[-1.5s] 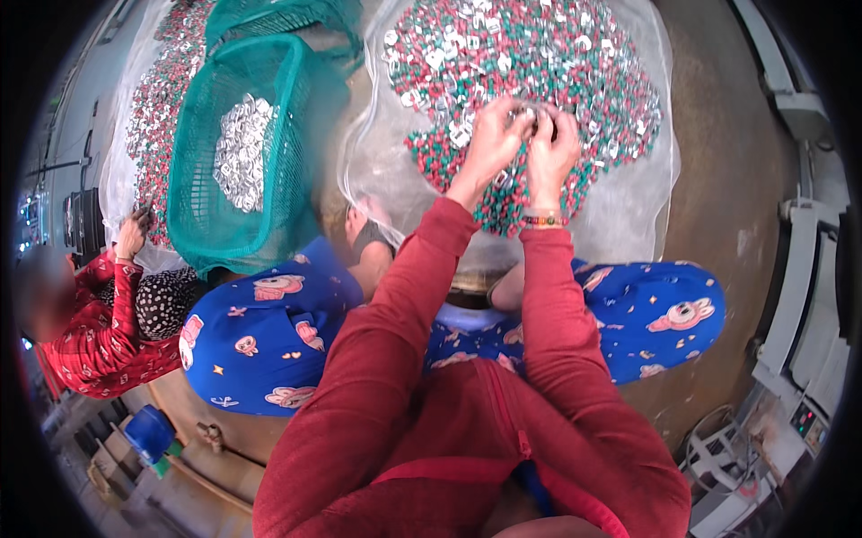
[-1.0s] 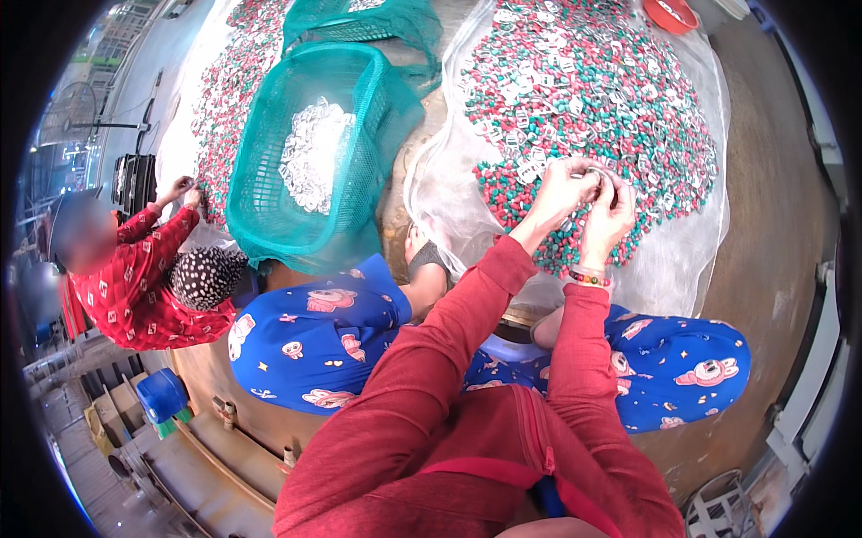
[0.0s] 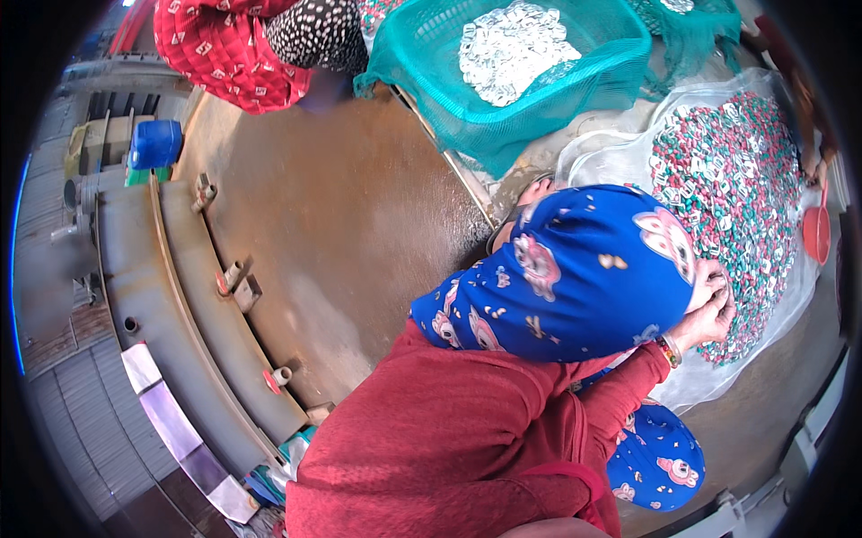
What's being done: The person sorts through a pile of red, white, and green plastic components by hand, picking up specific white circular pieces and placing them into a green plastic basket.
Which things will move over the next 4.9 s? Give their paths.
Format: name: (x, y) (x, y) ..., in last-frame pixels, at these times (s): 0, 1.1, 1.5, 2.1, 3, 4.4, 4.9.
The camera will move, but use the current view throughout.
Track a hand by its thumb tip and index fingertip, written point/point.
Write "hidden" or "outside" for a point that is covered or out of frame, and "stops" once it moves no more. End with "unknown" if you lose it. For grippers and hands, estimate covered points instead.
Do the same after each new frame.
bunch of silver buckles: hidden (670, 282) (674, 281) (696, 263) (684, 277) (680, 273) (662, 257)
left hand: (721, 280)/(722, 277) (684, 279)/(685, 269) (682, 193)/(682, 193) (695, 249)/(709, 244) (684, 272)/(689, 270) (678, 276)/(685, 267) (673, 228)/(677, 224)
right hand: (725, 289)/(727, 283) (684, 290)/(690, 284) (680, 280)/(683, 274) (696, 271)/(703, 261) (690, 280)/(692, 273) (682, 283)/(685, 276) (670, 265)/(670, 255)

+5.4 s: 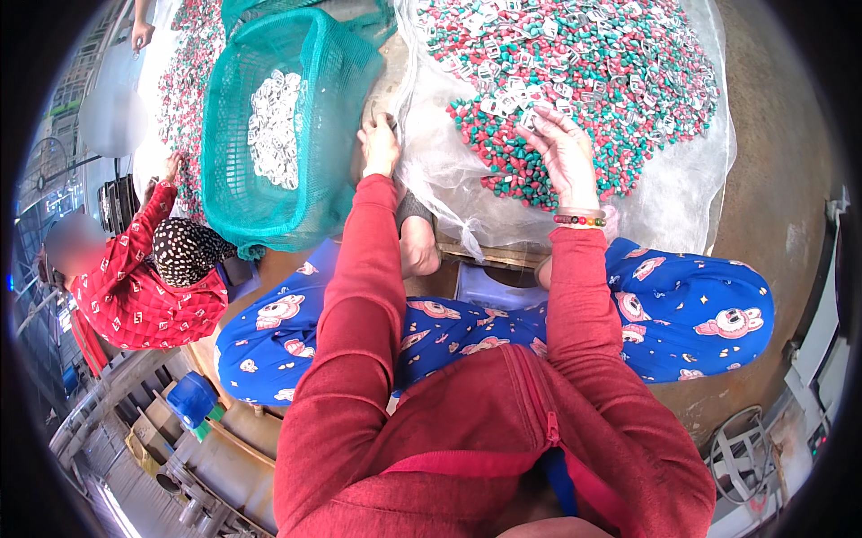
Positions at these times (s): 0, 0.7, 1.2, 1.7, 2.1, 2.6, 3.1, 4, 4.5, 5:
metal pliers: (389, 122) (330, 62) (313, 15) (480, 47) (508, 82) (531, 114) (533, 120) (516, 120) (511, 128) hidden
bunch of silver buckles: (533, 118) (527, 107) (561, 107) (535, 45) (533, 73) (555, 79) (544, 85) (534, 90) (538, 103) hidden
left hand: (388, 139)/(389, 119) (338, 102)/(343, 99) (353, 26)/(336, 48) (483, 60)/(458, 45) (497, 94)/(505, 57) (534, 108)/(524, 101) (529, 111)/(514, 114) (516, 112)/(505, 120) (525, 117)/(520, 113) (179, 62)/(181, 76)
right hand: (543, 120)/(538, 111) (535, 120)/(523, 97) (569, 104)/(559, 90) (545, 34)/(530, 25) (546, 68)/(534, 56) (568, 71)/(550, 64) (547, 76)/(536, 76) (540, 79)/(526, 86) (544, 97)/(538, 98) (406, 72)/(420, 76)

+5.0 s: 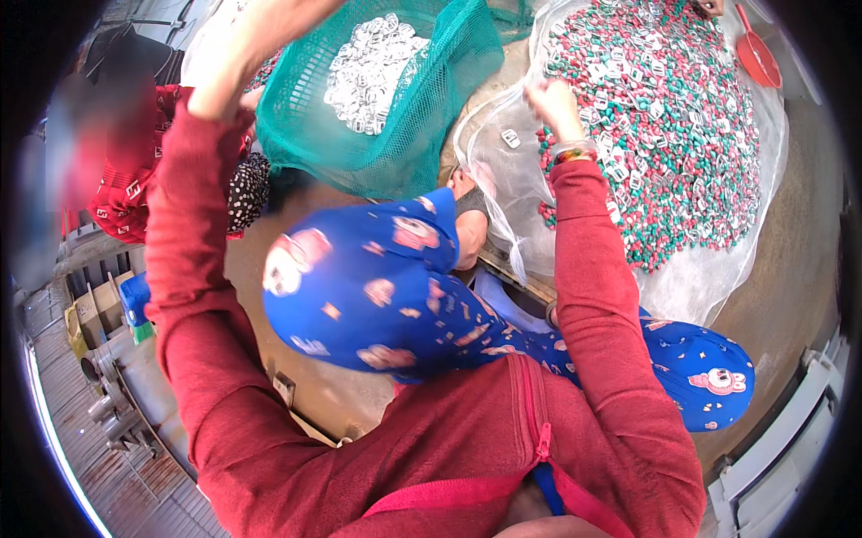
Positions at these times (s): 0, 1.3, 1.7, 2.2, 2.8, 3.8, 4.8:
metal pliers: hidden (508, 148) (496, 151) (458, 109) hidden hidden hidden
single silver buckle: (510, 137) (530, 142) hidden hidden hidden hidden hidden
handful of silver buckles: hidden hidden hidden hidden hidden (584, 178) (580, 137)
handful of silver buckles: hidden hidden hidden hidden (616, 192) (625, 176) (608, 161)
left hand: outside (514, 155)/(512, 145) (506, 154)/(503, 159) (469, 130)/(458, 119) (571, 148)/(591, 141) (589, 183)/(584, 171) (593, 153)/(590, 143)
right hand: (522, 85)/(529, 94) (532, 137)/(525, 138) (554, 126)/(548, 124) (520, 46)/(524, 17) (603, 190)/(612, 180) (624, 170)/(624, 181) (609, 151)/(599, 161)

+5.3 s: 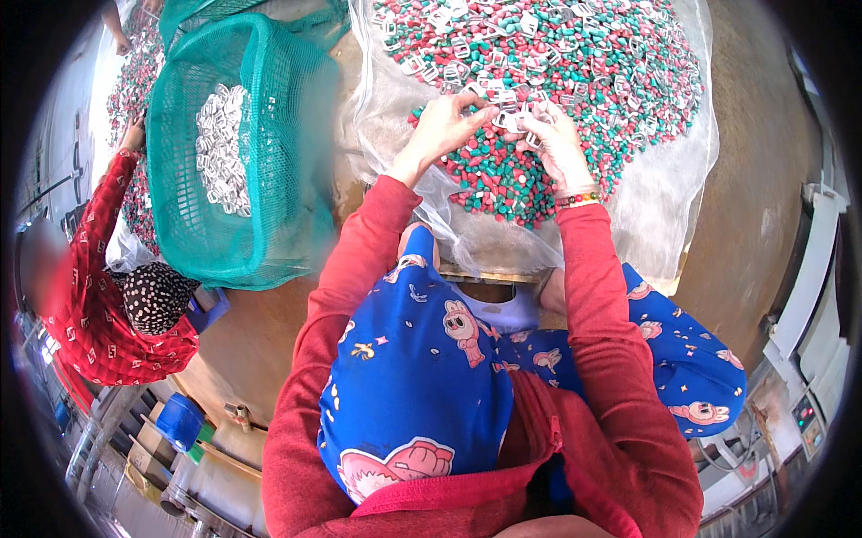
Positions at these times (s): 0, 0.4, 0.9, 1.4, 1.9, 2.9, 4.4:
handful of silver buckles: (474, 108) (462, 106) (482, 110) (502, 100) (454, 88) (320, 73) hidden
handful of silver buckles: (536, 124) (613, 158) (553, 160) (591, 152) hidden hidden hidden
left hand: (494, 110)/(486, 111) (475, 82)/(503, 73) (499, 95)/(515, 81) (505, 89)/(494, 104) (495, 118)/(494, 107) (282, 54)/(303, 36) (261, 194)/(258, 194)
right hand: (526, 115)/(527, 115) (622, 144)/(614, 135) (545, 165)/(555, 155) (585, 130)/(581, 123) (565, 116)/(557, 121) (458, 47)/(456, 7) (586, 79)/(587, 62)

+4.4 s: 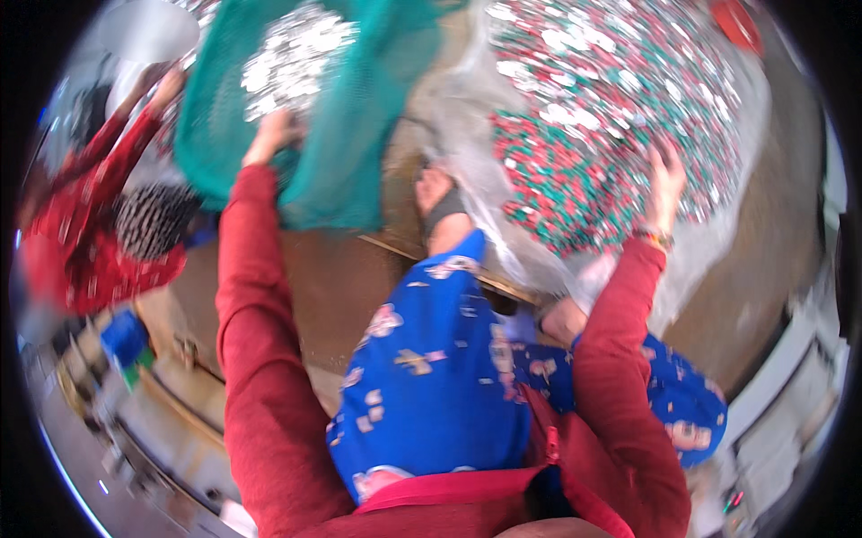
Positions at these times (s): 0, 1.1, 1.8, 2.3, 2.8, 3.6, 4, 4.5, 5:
handful of silver buckles: hidden (539, 103) (524, 74) (538, 90) (550, 105) (548, 123) (366, 6) hidden hidden
handful of silver buckles: hidden (601, 164) (571, 132) (606, 150) (611, 151) (595, 132) hidden hidden hidden
left hand: (307, 129)/(304, 129) (554, 96)/(555, 101) (529, 61)/(543, 66) (514, 75)/(499, 65) (557, 109)/(556, 107) (547, 98)/(558, 108) outside (525, 109)/(540, 67) (556, 140)/(562, 122)
right hand: (655, 148)/(660, 134) (600, 164)/(606, 154) (569, 139)/(577, 126) (611, 142)/(606, 138) (615, 141)/(612, 138) (595, 135)/(596, 120) (688, 122)/(704, 112) (575, 116)/(588, 72) (584, 163)/(592, 138)

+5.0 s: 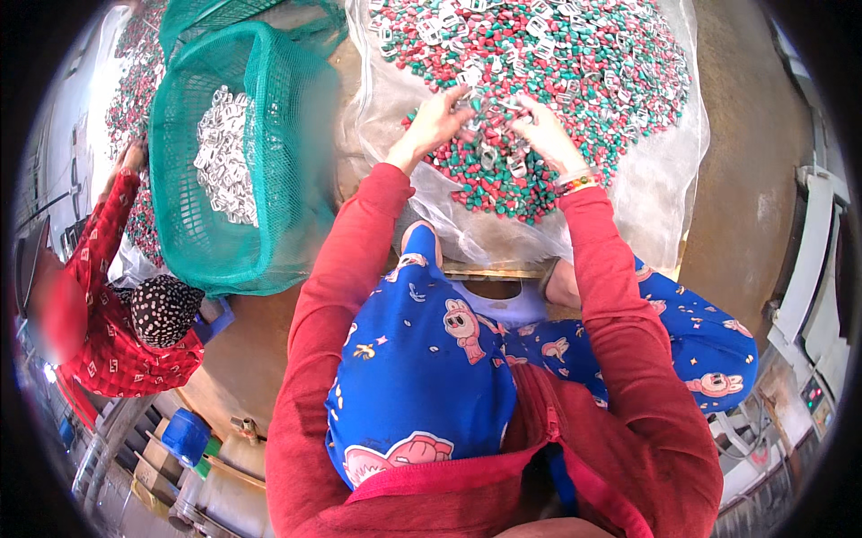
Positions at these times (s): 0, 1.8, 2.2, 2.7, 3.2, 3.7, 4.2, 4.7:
handful of silver buckles: hidden hidden (466, 111) (441, 100) (453, 102) (462, 103) (439, 87) (462, 88)
handful of silver buckles: (513, 106) hidden (517, 127) (508, 130) (500, 133) (491, 136) (546, 134) (558, 127)
left hand: (478, 114)/(480, 94) (457, 156)/(457, 147) (474, 119)/(462, 124) (445, 91)/(449, 86) (405, 135)/(397, 118) (477, 112)/(455, 92) (448, 89)/(448, 92) (472, 96)/(478, 92)
right hand: (515, 124)/(514, 96) (514, 133)/(521, 100) (509, 149)/(517, 129) (502, 122)/(509, 133) (478, 147)/(479, 141) (489, 143)/(503, 128) (548, 123)/(531, 103) (563, 111)/(543, 95)

